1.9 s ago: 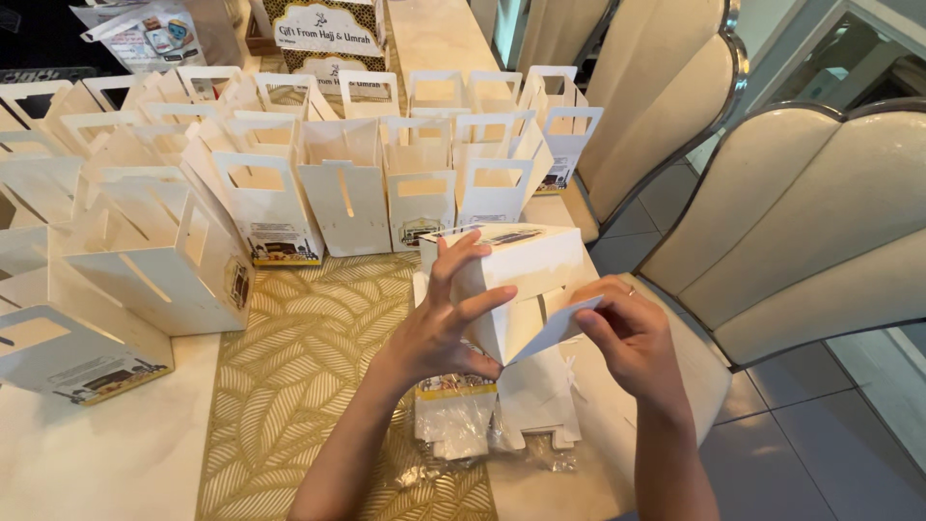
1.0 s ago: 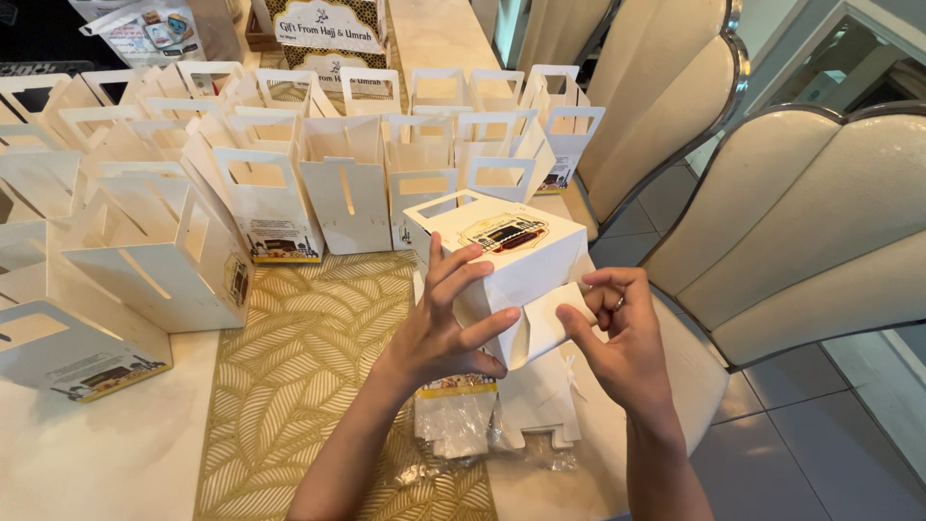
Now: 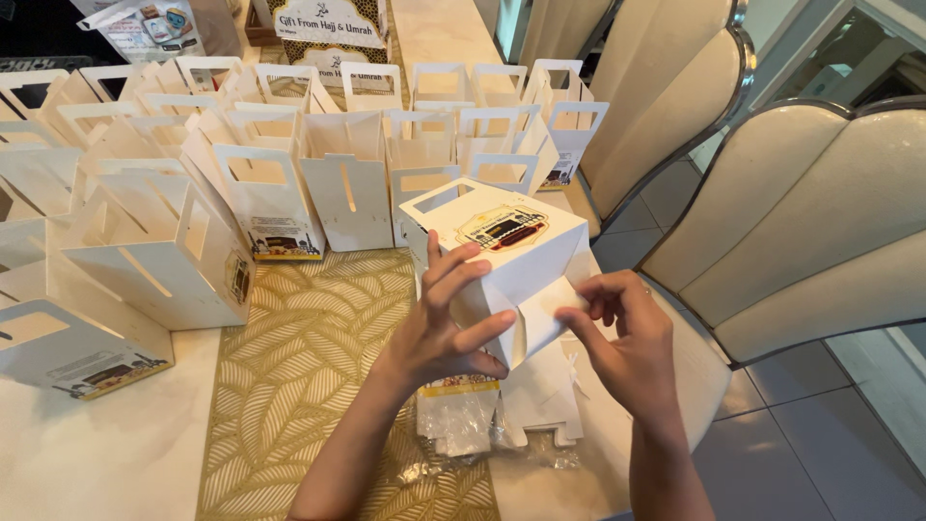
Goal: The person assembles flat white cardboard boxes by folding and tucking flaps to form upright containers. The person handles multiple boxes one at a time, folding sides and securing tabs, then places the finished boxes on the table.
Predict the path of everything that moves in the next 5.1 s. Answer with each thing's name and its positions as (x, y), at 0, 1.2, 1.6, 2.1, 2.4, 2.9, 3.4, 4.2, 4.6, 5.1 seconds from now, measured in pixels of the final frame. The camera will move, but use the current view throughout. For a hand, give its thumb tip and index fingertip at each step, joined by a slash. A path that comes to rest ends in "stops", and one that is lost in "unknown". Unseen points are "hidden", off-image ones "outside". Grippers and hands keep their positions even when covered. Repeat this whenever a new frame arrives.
white cardboard gift box with handles: (505, 262) (438, 356) (271, 311) (242, 296) (264, 252) stops
white cardboard gift box with handles: (505, 394) (505, 394) (505, 394) (505, 394) (505, 394) (505, 394) (519, 356) (524, 335) (514, 339) (543, 320)
left hand: (514, 360)/(509, 319) (366, 252)/(425, 249) (235, 340)/(280, 331) (196, 357)/(216, 346) (242, 340)/(203, 330) (459, 330)/(461, 316) (528, 321)/(527, 306) (505, 305)/(489, 272) (471, 306)/(477, 284) (441, 277)/(441, 265)
right hand: (559, 313)/(581, 294) (553, 402)/(505, 261) (347, 349)/(327, 287) (300, 346)/(304, 306) (301, 329)/(298, 286) (507, 308)/(502, 295) (550, 321)/(567, 312) (560, 306)/(565, 312) (541, 325)/(547, 303) (590, 332)/(602, 295)

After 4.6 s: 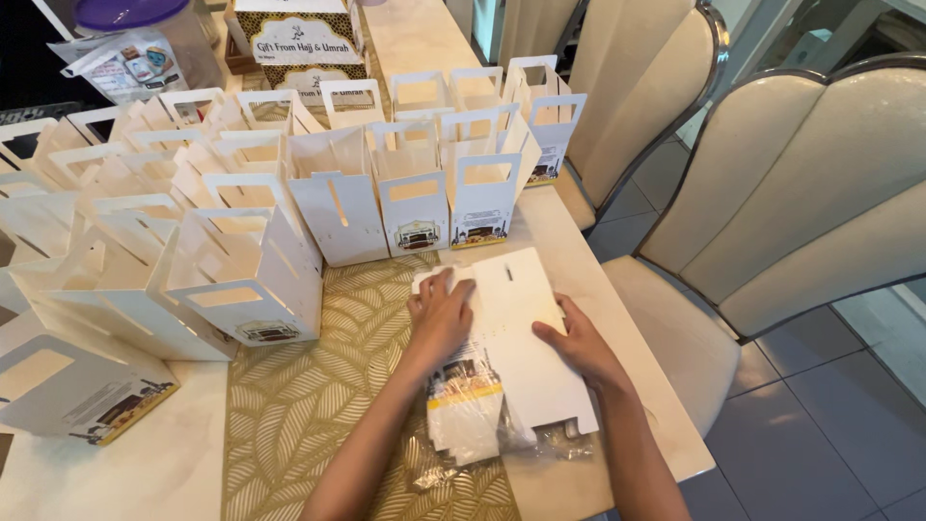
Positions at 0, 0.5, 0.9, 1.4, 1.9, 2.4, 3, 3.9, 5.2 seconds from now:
white cardboard gift box with handles: (506, 342) (532, 320) (591, 288) (531, 304) (515, 305) (512, 304) (513, 313) (493, 321) (464, 265)
left hand: (466, 311)/(471, 288) (434, 286)/(433, 274) (477, 294)/(498, 280) (477, 293)/(500, 284) (468, 286)/(493, 284) (463, 289)/(483, 286) (478, 299)/(496, 294) (496, 345)/(499, 291) (370, 286)/(385, 259)
right hand: (538, 323)/(542, 301) (586, 325)/(595, 287) (629, 296)/(627, 267) (577, 303)/(570, 284) (558, 310)/(551, 288) (565, 305)/(564, 287) (550, 314)/(544, 303) (498, 362)/(515, 279) (622, 302)/(568, 263)

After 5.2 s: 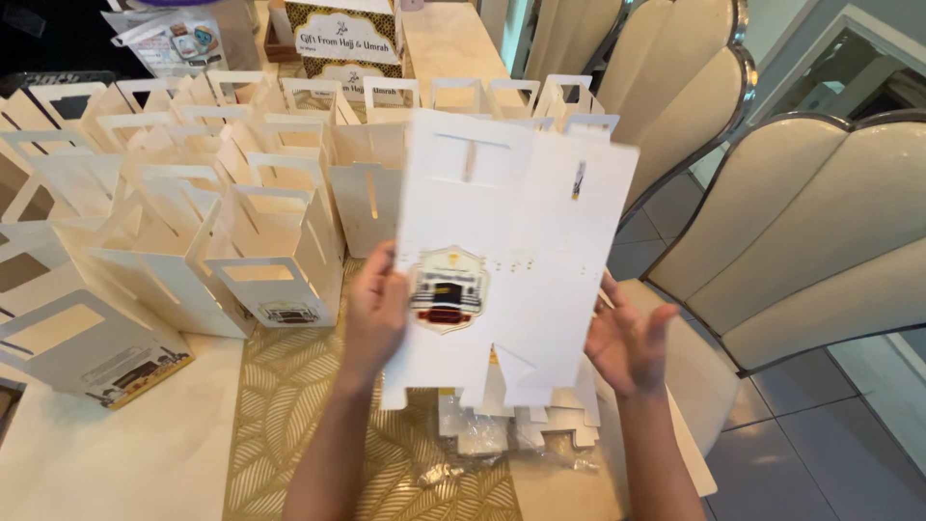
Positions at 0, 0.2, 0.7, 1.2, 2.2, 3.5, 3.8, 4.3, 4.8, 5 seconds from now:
white cardboard gift box with handles: (506, 260) (533, 264) (500, 267) (537, 255) (532, 243) (560, 249) (560, 251) (559, 255) (551, 260) (563, 227)
left hand: (406, 274)/(423, 249) (470, 289)/(482, 282) (502, 299)/(518, 290) (491, 267)/(494, 285) (476, 241)/(493, 231) (514, 279)/(529, 241) (519, 281)/(536, 239) (503, 261)/(537, 248) (508, 261)/(519, 273) (526, 280)/(529, 273)
right hand: (647, 314)/(595, 273) (578, 290)/(578, 256) (566, 294)/(551, 265) (585, 248)/(567, 275) (605, 225)/(605, 207) (556, 251)/(577, 220) (558, 251)/(576, 223) (546, 254)/(569, 230) (527, 267)/(560, 233) (521, 280)/(576, 209)

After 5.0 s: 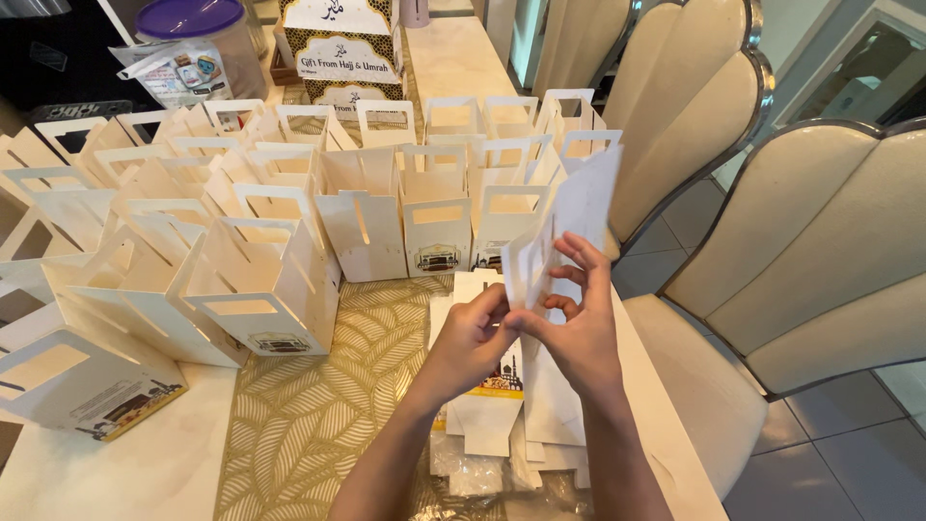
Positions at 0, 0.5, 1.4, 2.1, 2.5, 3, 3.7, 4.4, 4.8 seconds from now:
white cardboard gift box with handles: (554, 260) (569, 263) (560, 298) (528, 294) (524, 311) (456, 257) (501, 262) (552, 214) (584, 250)
left hand: (517, 318)/(520, 310) (507, 296)/(503, 278) (486, 292)/(496, 266) (450, 357)/(421, 250) (458, 441)/(455, 251) (465, 325)/(439, 250) (483, 295)/(408, 218) (530, 360)/(465, 236) (527, 386)/(522, 291)
right hand: (510, 319)/(568, 240) (498, 320)/(596, 241) (564, 310)/(558, 289) (526, 332)/(533, 314) (530, 365)/(537, 358) (602, 413)/(645, 303) (543, 291)/(540, 236) (633, 272)/(626, 302) (726, 291)/(705, 293)

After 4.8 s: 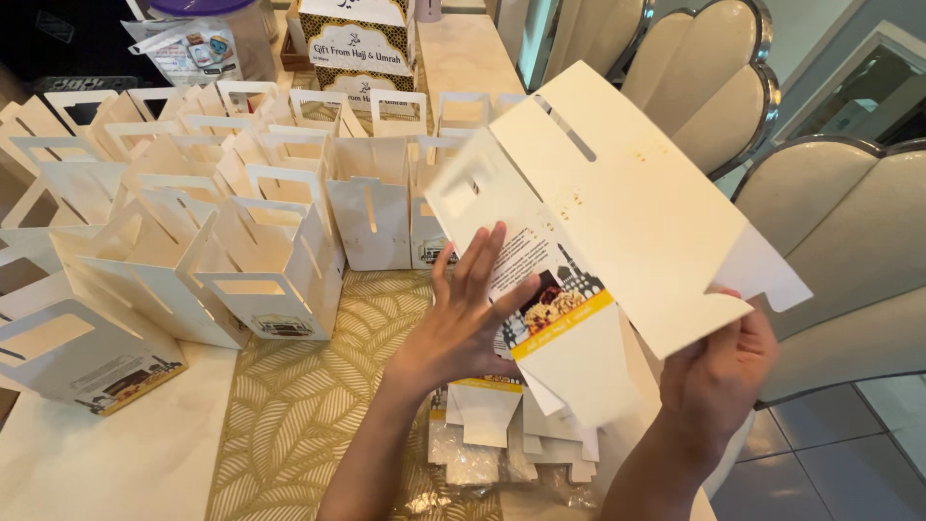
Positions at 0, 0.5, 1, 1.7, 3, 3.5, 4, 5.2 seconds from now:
white cardboard gift box with handles: (593, 246) (547, 283) (562, 325) (527, 323) (502, 336) (509, 352) (513, 361) (554, 331)
left hand: (527, 377)/(532, 282) (540, 366)/(491, 257) (515, 388)/(469, 245) (470, 339)/(491, 258) (458, 325)/(477, 215) (461, 350)/(504, 240) (431, 315)/(505, 246) (504, 317)/(477, 221)
right hand: (728, 294)/(708, 295) (633, 343)/(629, 329) (661, 336)/(639, 314) (576, 403)/(555, 340) (556, 396)/(538, 352) (573, 345)/(588, 273) (650, 314)/(599, 324) (627, 277)/(644, 263)

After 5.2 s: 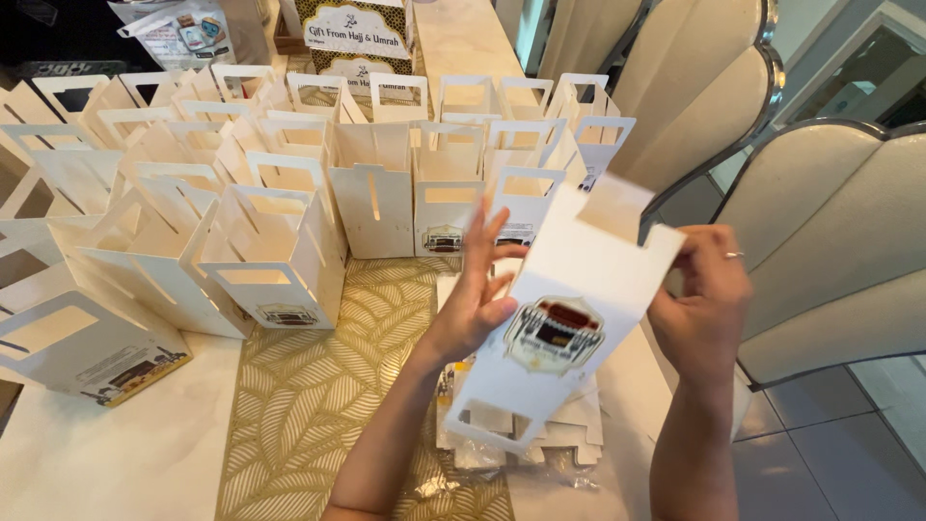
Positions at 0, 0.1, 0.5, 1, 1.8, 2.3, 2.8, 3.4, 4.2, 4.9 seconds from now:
white cardboard gift box with handles: (561, 316) (555, 340) (553, 320) (538, 290) (551, 287) (554, 277) (548, 299) (535, 324) (589, 313) (573, 287)
left hand: (512, 303)/(481, 206) (525, 299)/(509, 210) (519, 293)/(484, 211) (533, 329)/(472, 206) (549, 338)/(490, 206) (518, 342)/(463, 200) (525, 382)/(523, 244) (476, 354)/(485, 208) (554, 362)/(528, 232) (550, 355)/(540, 241)
right hand: (635, 260)/(653, 245) (623, 265)/(641, 250) (644, 248)/(658, 241) (550, 311)/(554, 282) (569, 308)/(579, 293) (599, 314)/(602, 312) (544, 392)/(544, 307) (675, 343)/(687, 252) (675, 283)/(713, 290) (577, 309)/(588, 288)

